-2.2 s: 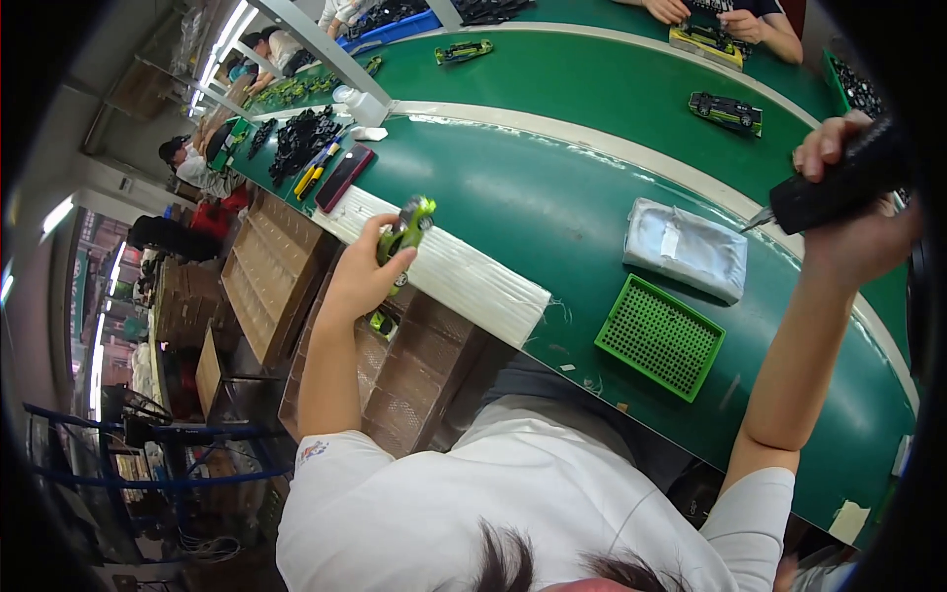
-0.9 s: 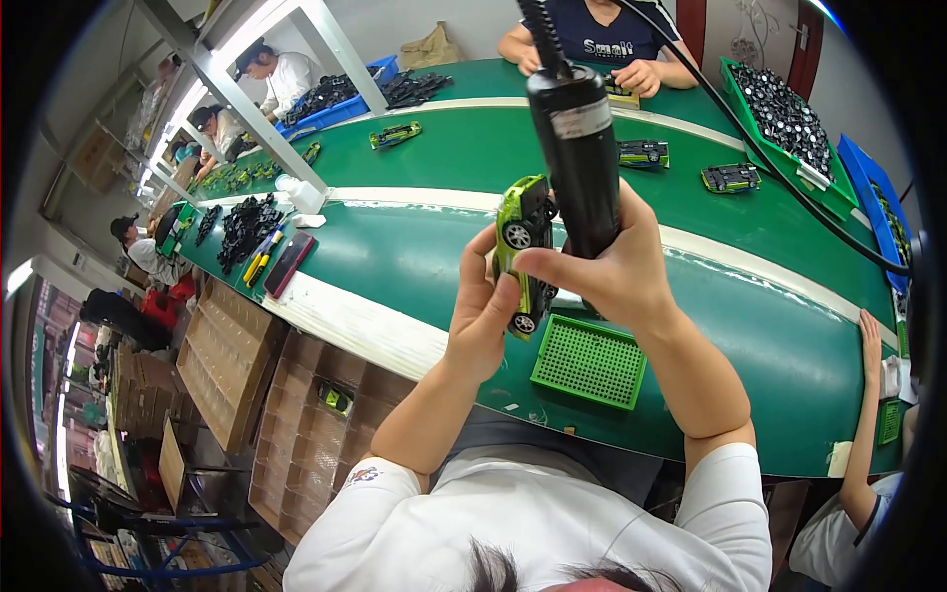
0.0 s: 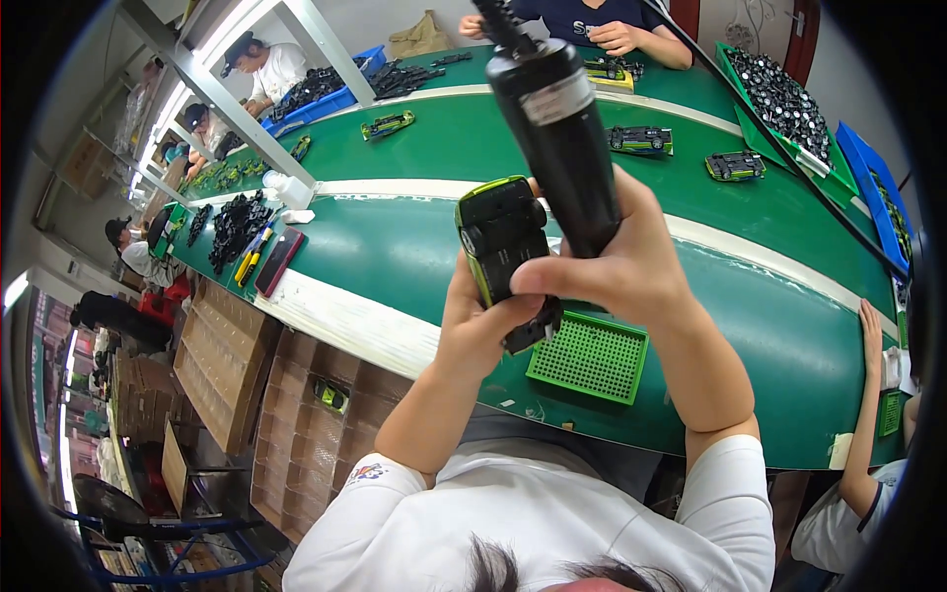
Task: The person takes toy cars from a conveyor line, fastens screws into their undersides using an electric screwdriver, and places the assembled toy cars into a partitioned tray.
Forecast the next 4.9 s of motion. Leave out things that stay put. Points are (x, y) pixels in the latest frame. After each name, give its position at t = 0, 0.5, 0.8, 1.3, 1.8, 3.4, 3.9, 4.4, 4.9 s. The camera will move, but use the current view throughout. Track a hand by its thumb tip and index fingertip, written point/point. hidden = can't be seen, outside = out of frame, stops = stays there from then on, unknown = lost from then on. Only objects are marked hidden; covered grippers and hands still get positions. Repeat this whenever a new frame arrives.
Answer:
black electric screwdriver: (562, 155) (600, 151) (591, 156) (567, 160) (545, 181) hidden hidden (774, 200) (801, 164)
green and black toy car: (507, 262) (533, 292) (528, 291) (501, 290) (489, 280) (298, 336) (323, 434) (324, 431) hidden
left hand: (535, 300)/(512, 226) (538, 318)/(550, 257) (511, 265)/(533, 245) (482, 278)/(498, 242) (465, 289)/(480, 248) (270, 325)/(290, 305) (316, 411)/(285, 424) (288, 391)/(286, 403) (510, 157)/(504, 149)
right hand: (516, 262)/(540, 194) (538, 220)/(564, 188) (533, 220)/(561, 187) (508, 252)/(533, 200) (509, 286)/(509, 214) unknown

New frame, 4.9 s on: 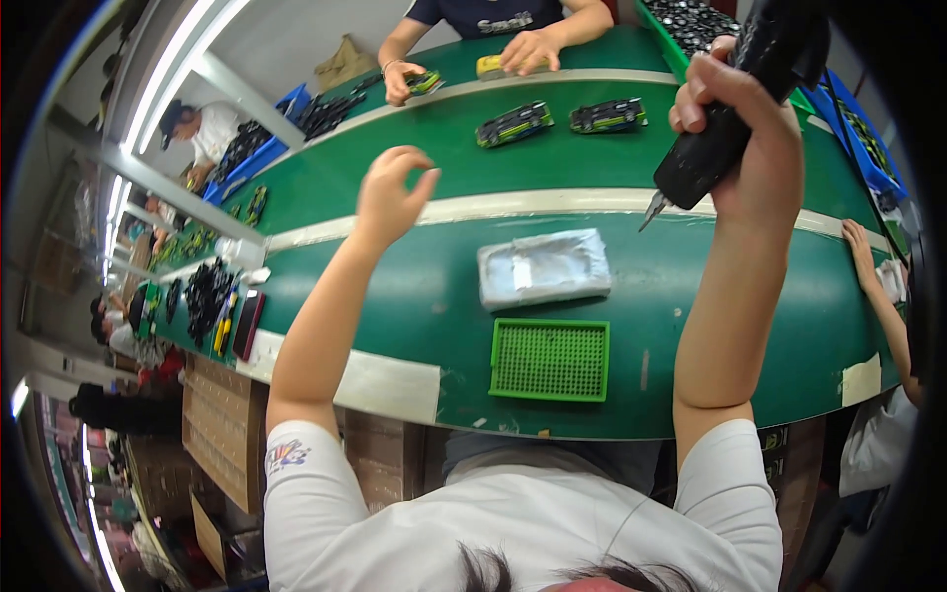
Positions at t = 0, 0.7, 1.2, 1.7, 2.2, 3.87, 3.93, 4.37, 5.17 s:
black electric screwdriver: (740, 104) (710, 128) (697, 148) (651, 154) (544, 281) (572, 228) (595, 207) (632, 164) (601, 166)
green and black toy car: (513, 124) (531, 124) (555, 258) (543, 259) (512, 271) (509, 263) (512, 262) (528, 250) (535, 253)
left hand: (435, 172)/(428, 165) (531, 151)/(511, 119) (545, 293)/(540, 250) (551, 289)/(544, 251) (546, 278)/(546, 251) (545, 279)/(546, 252) (545, 283)/(546, 254) (541, 286)/(543, 256) (532, 290)/(536, 258)
right hand: (727, 64)/(717, 54) (697, 37)/(695, 43) (686, 49)/(687, 61) (654, 21)/(638, 55) (648, 361)/(504, 238) (699, 294)/(521, 193) (732, 268)/(546, 168) (746, 209)/(598, 142) (618, 182)/(563, 172)

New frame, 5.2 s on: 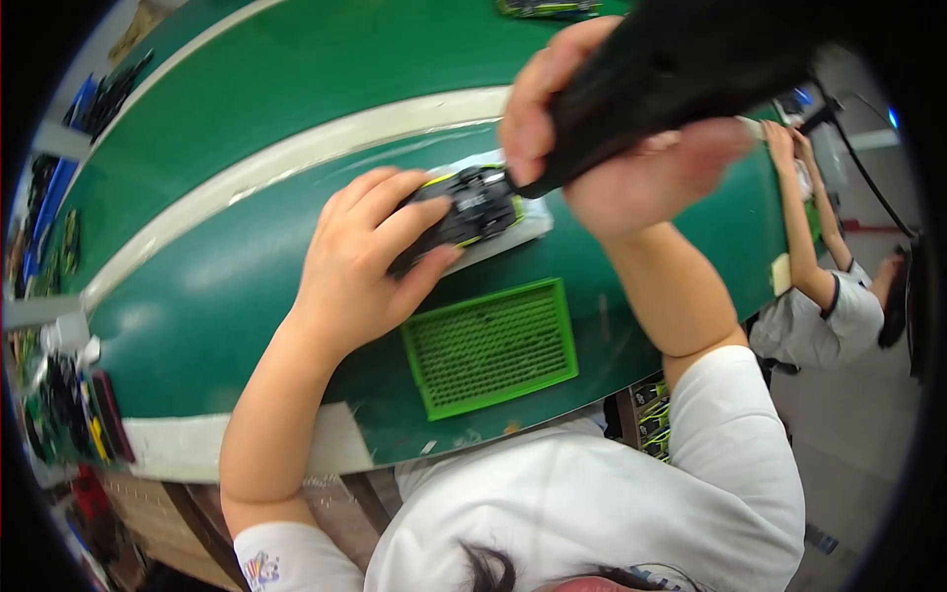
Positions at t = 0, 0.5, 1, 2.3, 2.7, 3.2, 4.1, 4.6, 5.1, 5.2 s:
black electric screwdriver: (658, 81) (611, 21) (845, 98) (754, 10) (768, 134) (515, 317) (484, 314) (500, 323) (477, 211) (422, 154)
green and black toy car: (459, 215) (417, 212) (390, 192) (391, 203) (434, 221) (421, 213) (419, 212) (424, 213) (422, 214) (436, 213)
left hand: (434, 253)/(431, 207) (400, 233)/(399, 198) (375, 211)/(375, 174) (360, 226)/(373, 187) (391, 265)/(345, 174) (407, 273)/(369, 197) stops
right hand: (758, 149)/(514, 72) (665, 64)/(532, 41) unknown

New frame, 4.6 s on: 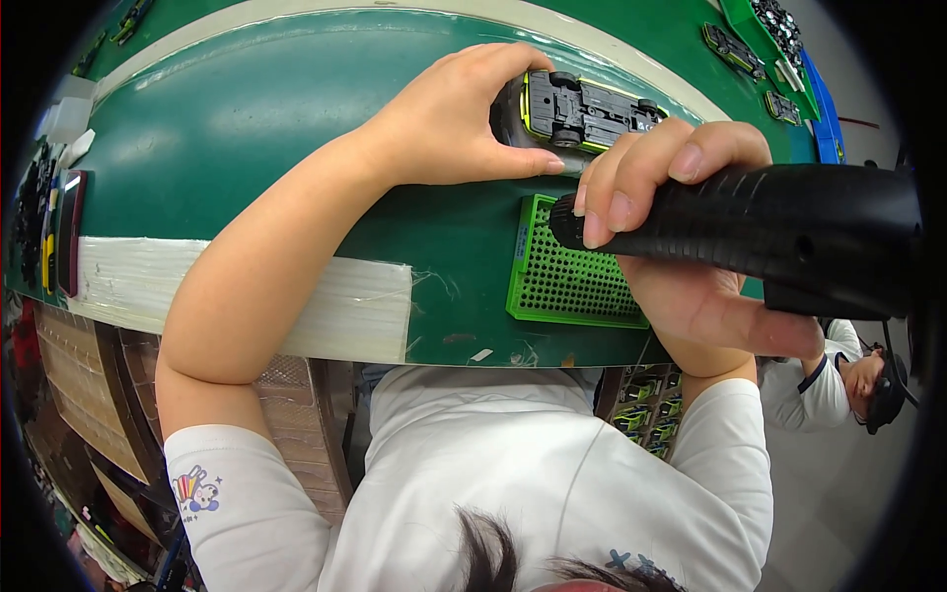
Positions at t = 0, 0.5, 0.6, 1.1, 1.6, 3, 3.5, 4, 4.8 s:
black electric screwdriver: (747, 222) (786, 133) (805, 82) (728, 6) (711, 2) hidden hidden (825, 57) hidden
green and black toy car: (592, 115) (588, 115) (602, 122) (591, 120) (580, 114) (306, 68) (282, 94) outside (716, 29)
left hand: (546, 162)/(545, 71) (542, 161)/(538, 70) (544, 160)/(542, 76) (535, 158)/(540, 72) (541, 156)/(530, 84) (383, 38)/(345, 29) (316, 111)/(293, 72) outside outside
right hand: (792, 390)/(699, 157) (895, 317)/(807, 60) unknown

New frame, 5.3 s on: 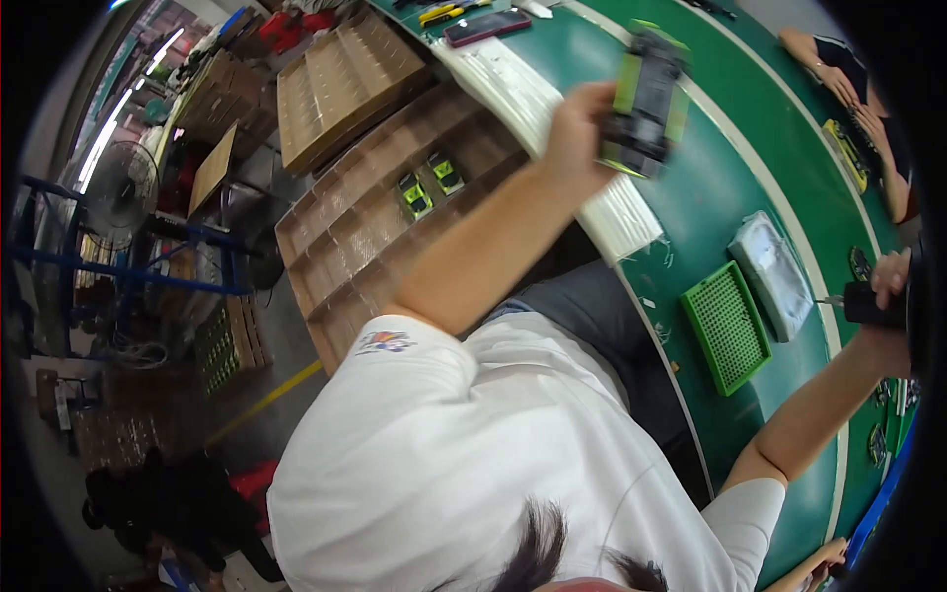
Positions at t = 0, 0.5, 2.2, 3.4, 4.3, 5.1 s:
black electric screwdriver: (883, 303) hidden (879, 440) (821, 310) (815, 299) (824, 297)
green and black toy car: (645, 101) (372, 230) hidden hidden hidden hidden
green and black toy car: (860, 265) (860, 265) (821, 256) (782, 275) (783, 276) (790, 277)
left hand: (592, 75)/(644, 82) (361, 216)/(336, 219) (791, 248)/(813, 231) (768, 284)/(781, 270) (768, 288)/(778, 272) (758, 281)/(773, 267)

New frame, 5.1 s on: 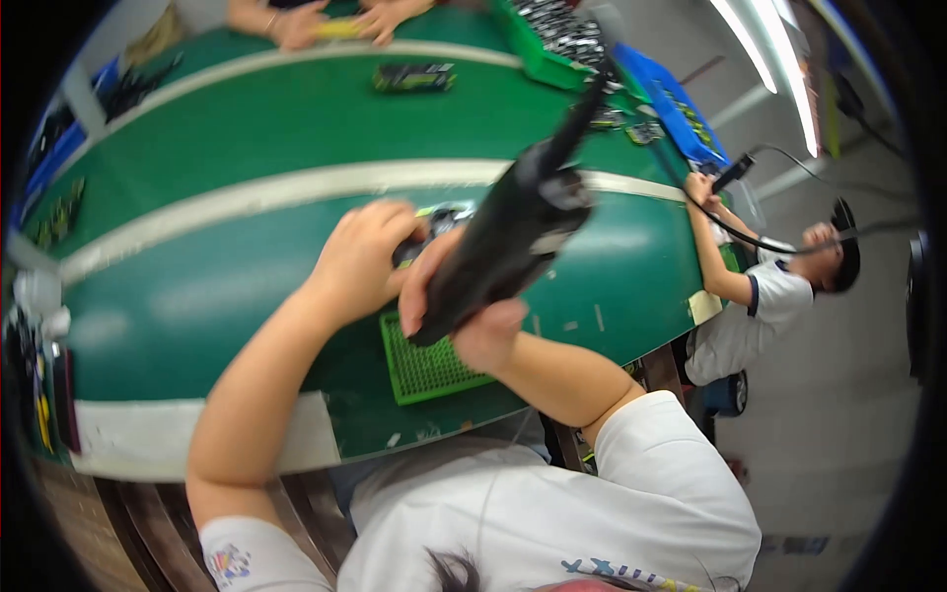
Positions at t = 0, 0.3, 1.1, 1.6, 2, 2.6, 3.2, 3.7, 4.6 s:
black electric screwdriver: (500, 249) (460, 263) (446, 257) (464, 260) (488, 255) (417, 258) (394, 247) (395, 233) (392, 231)
left hand: (418, 263)/(413, 234) (398, 268)/(403, 232) (394, 259)/(399, 230) (407, 264)/(412, 235) (414, 261)/(410, 233) outside unknown
right hand: (530, 324)/(418, 272) (478, 324)/(407, 279) (466, 297)/(395, 255) (476, 317)/(411, 285) (504, 340)/(410, 279) (405, 309)/(384, 266) (384, 290)/(366, 261) (388, 272)/(364, 249) (379, 267)/(364, 245)

